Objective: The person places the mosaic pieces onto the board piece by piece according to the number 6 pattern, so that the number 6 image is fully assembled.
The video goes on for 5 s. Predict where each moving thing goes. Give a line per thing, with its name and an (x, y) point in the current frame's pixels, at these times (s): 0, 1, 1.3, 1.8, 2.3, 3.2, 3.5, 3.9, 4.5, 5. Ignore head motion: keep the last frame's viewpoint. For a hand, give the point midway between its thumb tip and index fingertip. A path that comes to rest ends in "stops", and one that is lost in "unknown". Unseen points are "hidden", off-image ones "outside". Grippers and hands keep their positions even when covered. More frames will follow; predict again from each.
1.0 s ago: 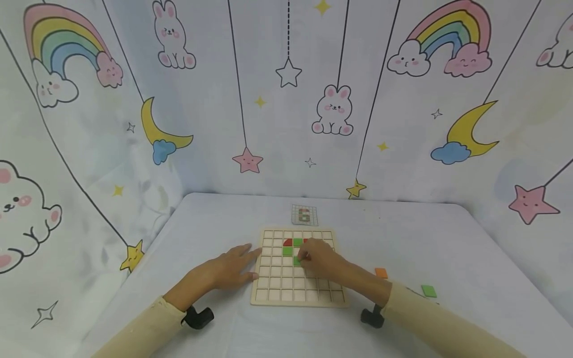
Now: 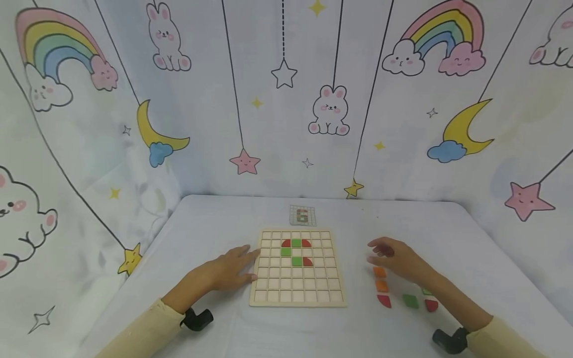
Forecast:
orange square tile: (380, 272) (380, 271) (379, 270) (356, 258) (317, 252) (289, 260) stops
right hand: (370, 256) (382, 274) (381, 272) (357, 261) (317, 256) (289, 264) (287, 265) (286, 265) (309, 266) (374, 261)

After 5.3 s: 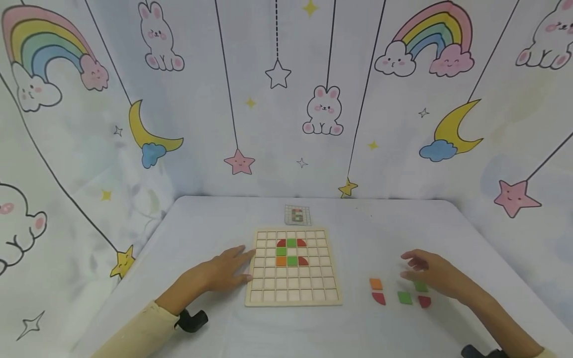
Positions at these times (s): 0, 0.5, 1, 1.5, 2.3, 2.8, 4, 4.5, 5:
green square tile: (420, 286) (420, 286) (420, 283) (406, 276) (343, 265) (309, 268) (303, 272) stops
right hand: (405, 268) (421, 284) (421, 285) (407, 277) (342, 270) (307, 272) (313, 276) (368, 272) (419, 289)

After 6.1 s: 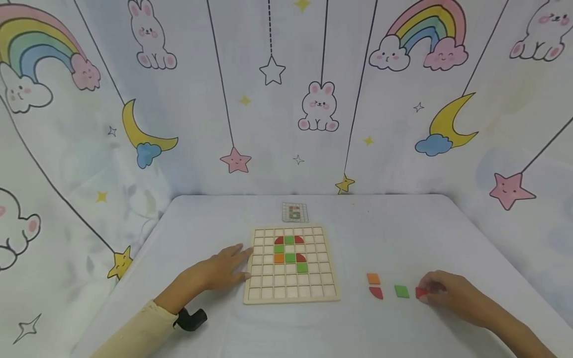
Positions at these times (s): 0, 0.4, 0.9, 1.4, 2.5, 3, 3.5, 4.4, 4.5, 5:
red quarter-circle tile: (421, 292) (413, 282) (360, 276) (317, 277) (303, 278) stops
right hand: (422, 296) (414, 287) (361, 280) (317, 282) (305, 284) (304, 282) (304, 285) (350, 260) (363, 261) (401, 286)

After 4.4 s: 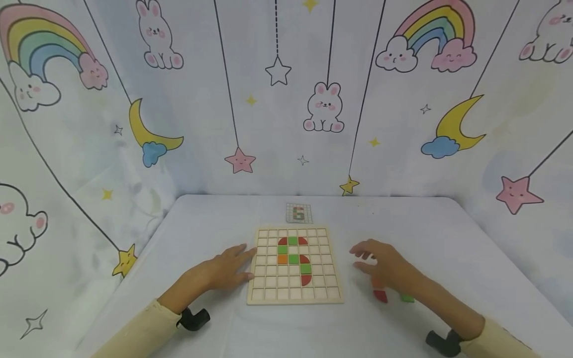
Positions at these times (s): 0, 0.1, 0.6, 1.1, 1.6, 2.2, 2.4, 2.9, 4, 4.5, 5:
green square tile: (406, 297) (406, 297) (406, 297) (406, 293) (403, 287) (361, 267) (341, 268) (303, 272) (294, 281) stops
right hand: (354, 262) (367, 263) (405, 289) (408, 295) (404, 289) (362, 272) (342, 272) (301, 278) (295, 285) (321, 271) (370, 266)

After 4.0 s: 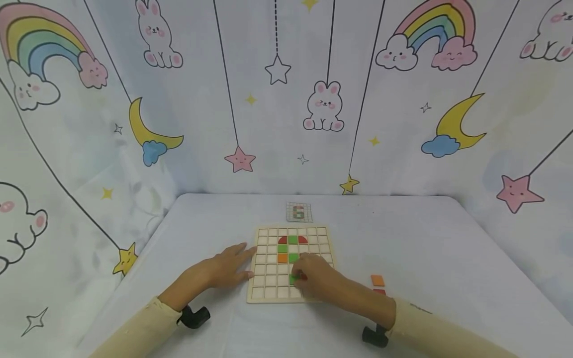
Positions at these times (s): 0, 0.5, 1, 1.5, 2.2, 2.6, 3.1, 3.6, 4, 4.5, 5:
red quarter-circle tile: (380, 291) (380, 291) (380, 291) (380, 291) (380, 291) (378, 290) (379, 290) (357, 279) (323, 270) (288, 273) (283, 277)
right hand: (295, 284) (321, 270) (370, 265) (382, 281) (381, 280) (383, 291) (382, 296) (358, 284) (323, 277) (288, 279) (284, 286)

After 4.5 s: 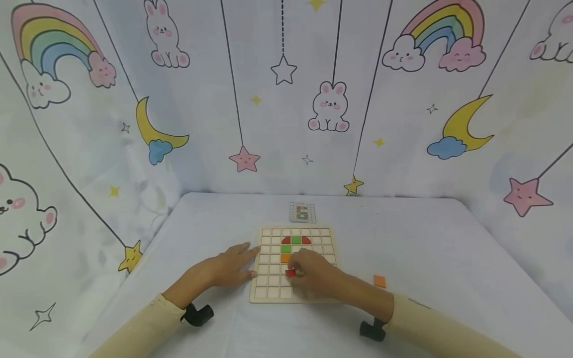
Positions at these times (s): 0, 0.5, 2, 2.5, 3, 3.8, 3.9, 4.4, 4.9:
orange square tile: (380, 281) (380, 281) hidden (380, 281) (380, 281) (351, 263) (341, 262) (302, 262) (289, 266)
right hand: (292, 279) (287, 286) (361, 267) (380, 283) (380, 282) (352, 266) (343, 265) (301, 265) (287, 269)

